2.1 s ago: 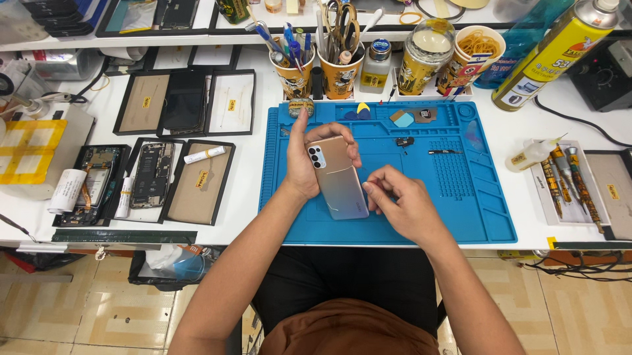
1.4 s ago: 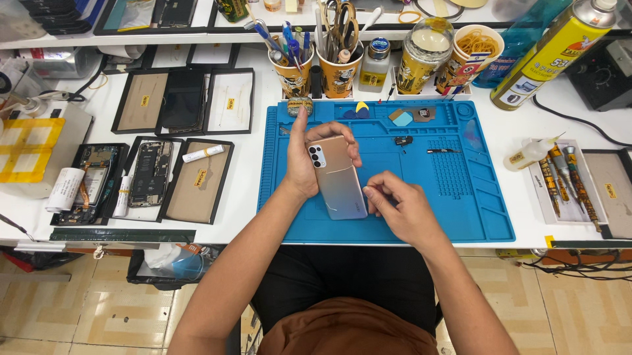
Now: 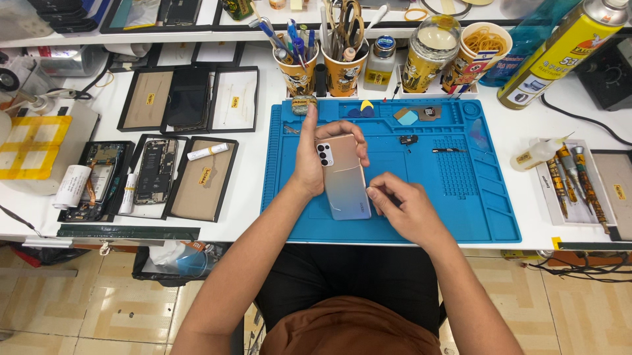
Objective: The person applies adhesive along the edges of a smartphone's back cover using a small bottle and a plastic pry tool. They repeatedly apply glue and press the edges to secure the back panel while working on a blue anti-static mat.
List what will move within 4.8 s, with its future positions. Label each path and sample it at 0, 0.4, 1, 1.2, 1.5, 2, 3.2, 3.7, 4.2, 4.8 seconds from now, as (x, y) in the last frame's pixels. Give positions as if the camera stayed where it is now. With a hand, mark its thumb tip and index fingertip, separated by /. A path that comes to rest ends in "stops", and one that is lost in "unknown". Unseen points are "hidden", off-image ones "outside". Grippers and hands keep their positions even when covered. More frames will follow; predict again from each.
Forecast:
rose-gold smartphone: (344, 177) (343, 178) (342, 177) (342, 177) (342, 178) (342, 177) (369, 172) (350, 192) (351, 188) (346, 190)
thin translucent plastic pry tool: (368, 192) (368, 193) (368, 195) (368, 196) (369, 198) (369, 200) (406, 180) (379, 185) stops
left hand: (308, 108)/(363, 139) (306, 109)/(363, 138) (304, 109)/(362, 137) (304, 108)/(362, 138) (303, 109)/(360, 136) (303, 108)/(361, 137) (313, 122)/(358, 132) (307, 171)/(314, 163) (363, 202)/(366, 186) (369, 206)/(362, 190)
right hand: (371, 191)/(367, 197) (371, 192)/(367, 200) (371, 195)/(365, 202) (371, 195)/(365, 203) (372, 197)/(365, 205) (372, 200)/(366, 207) (407, 176)/(407, 172) (382, 184)/(378, 187) (385, 180)/(382, 184) (380, 185)/(377, 187)

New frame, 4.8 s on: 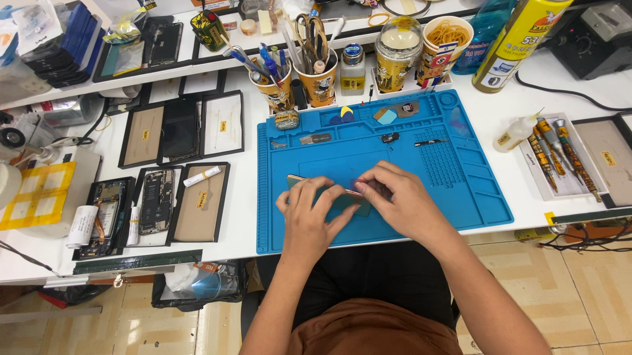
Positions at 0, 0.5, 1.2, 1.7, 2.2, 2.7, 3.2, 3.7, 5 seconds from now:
small needle-tip squeeze bottle: (515, 134) (515, 134) (522, 130) (433, 216) (402, 215) (413, 210) (524, 158) (510, 158) (510, 158)
left hand: (354, 208)/(344, 193) (372, 210)/(350, 189) (375, 207)/(352, 189) (371, 208)/(348, 190) stops
right hand: (359, 186)/(358, 189) (369, 189)/(366, 187) (505, 136)/(540, 124) (416, 226)/(413, 199) (384, 224)/(381, 197) (396, 221)/(394, 195) (510, 160)/(535, 142) (377, 190)/(376, 168) (364, 190)/(358, 186)

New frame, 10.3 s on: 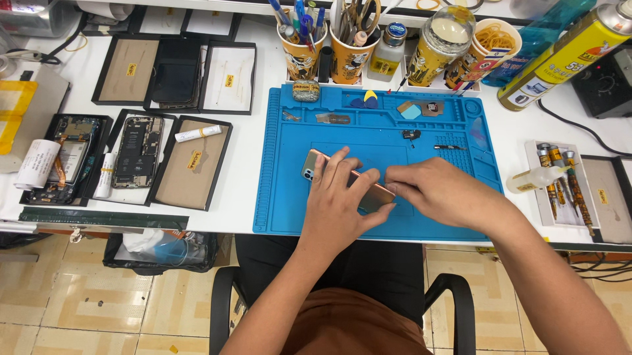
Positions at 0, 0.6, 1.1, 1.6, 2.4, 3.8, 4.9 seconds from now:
right hand: (397, 185)/(377, 181) (395, 184)/(377, 185) (395, 185)/(380, 186) (401, 189)/(388, 188) (401, 188)/(399, 200) (407, 189)/(400, 194) (398, 192)/(391, 199)

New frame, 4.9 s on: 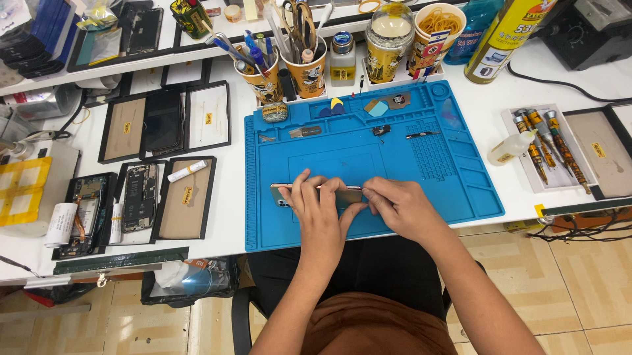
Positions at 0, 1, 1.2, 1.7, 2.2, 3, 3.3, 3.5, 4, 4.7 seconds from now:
small needle-tip squeeze bottle: (510, 148) (510, 148) (510, 148) (510, 148) (510, 148) (510, 148) (510, 148) (510, 148) (510, 148) (395, 207)
left hand: (358, 207)/(343, 188) (357, 207)/(342, 186) (357, 206)/(342, 186) (357, 206)/(342, 185) (358, 207)/(342, 186) (362, 206)/(346, 182) (352, 219)/(342, 179) (351, 216)/(340, 175) stops
right hand: (366, 190)/(360, 199) (366, 192)/(365, 205) (366, 191)/(366, 205) (364, 192)/(370, 208) (364, 192)/(370, 207) (372, 194)/(357, 189) (372, 189)/(370, 183) (506, 156)/(521, 146) (492, 155)/(518, 137) (379, 207)/(382, 185)

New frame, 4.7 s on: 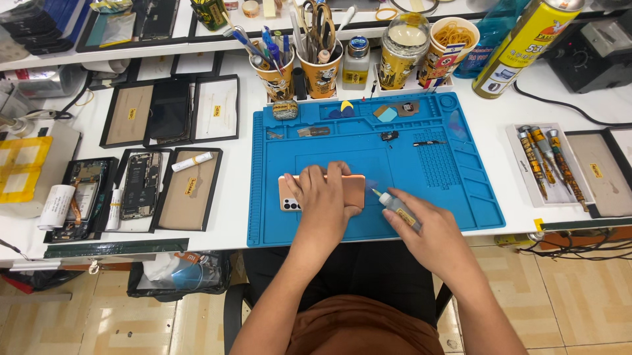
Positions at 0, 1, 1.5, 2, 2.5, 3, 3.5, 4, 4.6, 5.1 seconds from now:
small needle-tip squeeze bottle: (401, 211) (518, 164) (520, 153) stops
thin translucent plastic pry tool: (370, 186) (374, 188) (367, 192) (369, 189) (368, 189) (368, 191) (367, 194) (368, 198) stops
right hand: (386, 210)/(389, 189) (501, 165)/(535, 151) (464, 181)/(469, 170) (369, 190)/(365, 196) (369, 189)/(366, 195) (368, 191)/(369, 201) (366, 193)/(374, 206) (367, 195)/(372, 206) (368, 199)/(365, 205) (366, 201)/(372, 213)

